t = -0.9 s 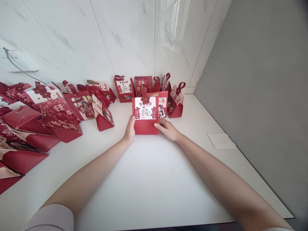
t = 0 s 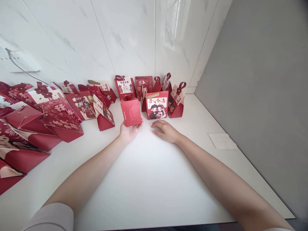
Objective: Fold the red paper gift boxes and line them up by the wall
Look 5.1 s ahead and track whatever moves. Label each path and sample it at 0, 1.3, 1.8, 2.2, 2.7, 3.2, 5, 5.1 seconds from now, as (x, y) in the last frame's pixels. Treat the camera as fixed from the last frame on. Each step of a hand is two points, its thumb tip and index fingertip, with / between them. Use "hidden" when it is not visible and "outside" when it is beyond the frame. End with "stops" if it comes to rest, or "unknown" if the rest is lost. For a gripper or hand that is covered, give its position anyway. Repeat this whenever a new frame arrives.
red gift box with white label and flower: (131, 112) (148, 117) (156, 126) (147, 119) (149, 121) (148, 121) (131, 124) (132, 124)
left hand: (131, 118)/(138, 115) (133, 116)/(140, 114) (141, 119)/(148, 118) unknown

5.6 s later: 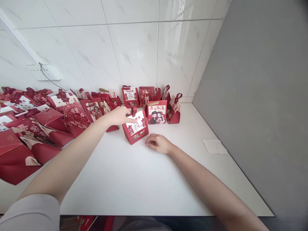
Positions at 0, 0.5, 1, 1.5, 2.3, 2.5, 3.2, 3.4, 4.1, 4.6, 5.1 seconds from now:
red gift box with white label and flower: (135, 126) (143, 123) (149, 120) (143, 128) (139, 129) (139, 129) (148, 131) (145, 130) (145, 127) (143, 124) (141, 122)
right hand: (147, 145)/(146, 145) (150, 143)/(148, 143) (153, 135)/(156, 124) (153, 137)/(157, 119) (150, 139)/(150, 125) (149, 139)/(149, 124) (150, 136)/(149, 122) (148, 136)/(147, 123) (151, 135)/(147, 125) (148, 144)/(147, 123) (151, 130)/(148, 127)

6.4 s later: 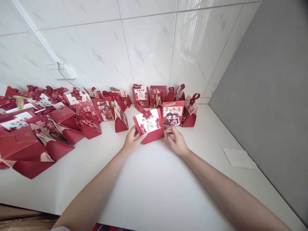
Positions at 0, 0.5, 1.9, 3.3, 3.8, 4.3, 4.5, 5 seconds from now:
left hand: (146, 134)/(143, 125) (142, 130)/(141, 122) (140, 129)/(142, 126) (141, 129)/(143, 125) (141, 129)/(143, 125) (141, 129)/(143, 125) (141, 128)/(143, 125) (145, 131)/(135, 118)
right hand: (167, 134)/(164, 131) (164, 135)/(161, 131) (161, 141)/(161, 140) (159, 141)/(159, 138) (159, 141)/(159, 138) (159, 141)/(160, 138) (159, 141)/(160, 138) (159, 141)/(162, 130)

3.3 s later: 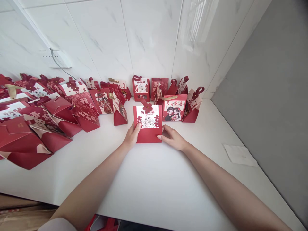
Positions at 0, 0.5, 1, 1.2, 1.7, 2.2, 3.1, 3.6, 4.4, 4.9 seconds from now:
red gift box with white label and flower: (148, 124) (148, 124) (148, 124) (148, 124) (148, 122) (151, 118) (154, 120) (144, 121) (150, 117) (141, 128)
left hand: (140, 122)/(142, 119) (140, 123)/(142, 119) (140, 123)/(142, 119) (140, 122)/(142, 119) (144, 125)/(133, 111) unknown
right hand: (158, 136)/(159, 132) (159, 136)/(159, 132) (159, 136)/(159, 133) (159, 136)/(159, 133) (158, 136)/(162, 125) (159, 138)/(163, 117) (158, 139)/(157, 121) (158, 138)/(159, 118) (163, 135)/(160, 127) (162, 137)/(161, 140)

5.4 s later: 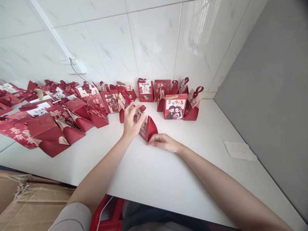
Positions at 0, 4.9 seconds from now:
left hand: (145, 115)/(140, 105) (128, 128)/(129, 130)
right hand: (151, 145)/(149, 145) (159, 131)/(159, 134)

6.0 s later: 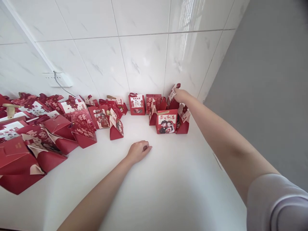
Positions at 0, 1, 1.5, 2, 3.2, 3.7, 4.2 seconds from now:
red gift box with window and ribbon: (173, 99) (144, 138) (145, 136) (142, 133) (141, 133) (142, 133) (147, 131)
left hand: (150, 147)/(146, 151) (132, 135)/(138, 131) (138, 136)/(139, 131) (133, 132)/(137, 132) (138, 135)/(142, 132) unknown
right hand: (171, 89)/(171, 88) (152, 137)/(153, 125) (153, 137)/(151, 127) (154, 132)/(148, 132) (149, 143)/(146, 136) (150, 144)/(146, 137) (155, 142)/(149, 136)

